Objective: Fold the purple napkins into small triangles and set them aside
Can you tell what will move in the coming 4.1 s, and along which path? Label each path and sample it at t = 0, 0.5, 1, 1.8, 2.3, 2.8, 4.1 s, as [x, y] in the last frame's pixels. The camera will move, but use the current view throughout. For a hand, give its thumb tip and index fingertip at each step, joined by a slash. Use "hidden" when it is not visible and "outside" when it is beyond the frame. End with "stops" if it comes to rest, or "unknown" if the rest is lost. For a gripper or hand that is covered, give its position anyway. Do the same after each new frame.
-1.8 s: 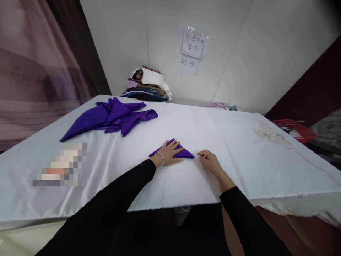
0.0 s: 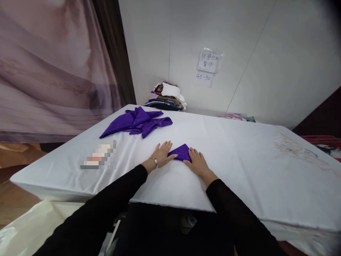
left hand: [177, 156]/[173, 145] [190, 160]/[187, 149] [187, 160]/[189, 149] [185, 161]/[184, 149] [175, 165]/[172, 152] [163, 165]/[162, 155] [160, 158]/[163, 161]
right hand: [184, 160]/[188, 150] [186, 163]/[190, 152] [177, 154]/[179, 143] [183, 158]/[186, 146] [185, 159]/[187, 148] [186, 160]/[188, 149] unknown

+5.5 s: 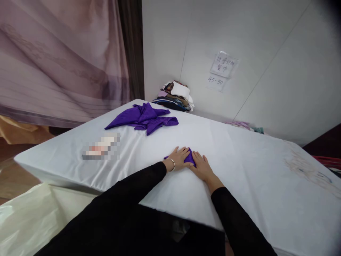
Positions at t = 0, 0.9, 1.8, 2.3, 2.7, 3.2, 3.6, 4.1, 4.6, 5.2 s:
left hand: [193, 163]/[192, 151] [189, 165]/[192, 153] [188, 165]/[189, 151] [170, 167]/[168, 154] [194, 163]/[191, 150] [186, 169]/[181, 154] [172, 171]/[169, 157] [191, 165]/[189, 151] stops
right hand: [189, 164]/[192, 152] [178, 155]/[181, 143] [183, 162]/[187, 150] stops

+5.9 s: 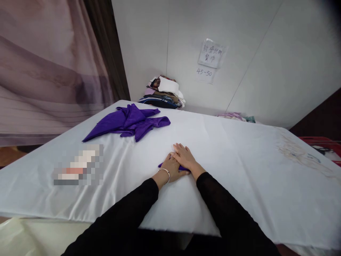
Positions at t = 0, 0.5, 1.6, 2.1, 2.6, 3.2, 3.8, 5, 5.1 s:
left hand: [189, 173]/[185, 155] [178, 175]/[174, 158] [175, 151]/[171, 145] [175, 151]/[172, 145] [179, 152]/[176, 145] [184, 154]/[181, 147] [185, 155]/[181, 147] [171, 155]/[169, 148] unknown
right hand: [172, 153]/[173, 145] [170, 155]/[172, 146] [178, 152]/[177, 143] [182, 156]/[182, 147] [185, 158]/[186, 148] [187, 160]/[189, 150] [182, 162]/[186, 150] unknown

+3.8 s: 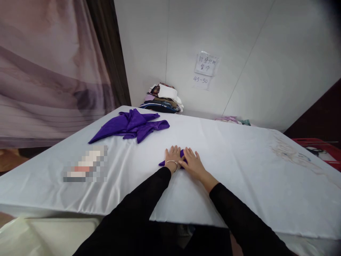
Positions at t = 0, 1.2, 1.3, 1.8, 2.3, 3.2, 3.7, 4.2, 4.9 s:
left hand: [184, 155]/[180, 148] [171, 155]/[168, 149] unknown

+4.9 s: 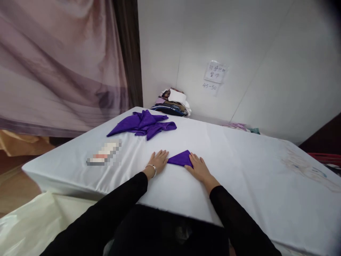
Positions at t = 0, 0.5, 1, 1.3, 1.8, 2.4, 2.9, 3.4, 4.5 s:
left hand: [167, 159]/[169, 153] [166, 162]/[168, 159] [164, 162]/[166, 162] [162, 162]/[165, 162] [193, 162]/[191, 153] [194, 164]/[190, 153] [194, 164]/[190, 154] [190, 167]/[191, 155] [192, 161]/[190, 152]

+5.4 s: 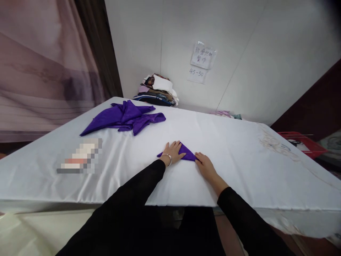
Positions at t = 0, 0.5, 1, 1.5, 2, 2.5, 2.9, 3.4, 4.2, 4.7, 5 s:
left hand: [185, 154]/[182, 144] [182, 155]/[184, 144] [178, 154]/[176, 144] [167, 161]/[162, 150] [170, 147]/[172, 146] [170, 149]/[171, 146] [170, 150]/[171, 146] [170, 150]/[171, 145] [172, 151]/[174, 146] [181, 158]/[183, 151] [180, 158]/[182, 151]
right hand: [196, 161]/[193, 155] [175, 151]/[177, 140] [173, 150]/[175, 142] [171, 152]/[174, 143] [176, 149]/[174, 141] [176, 150]/[174, 139] [177, 149]/[175, 139] [182, 154]/[183, 142] [191, 156]/[191, 150] [200, 156]/[198, 151] [177, 167]/[179, 153]

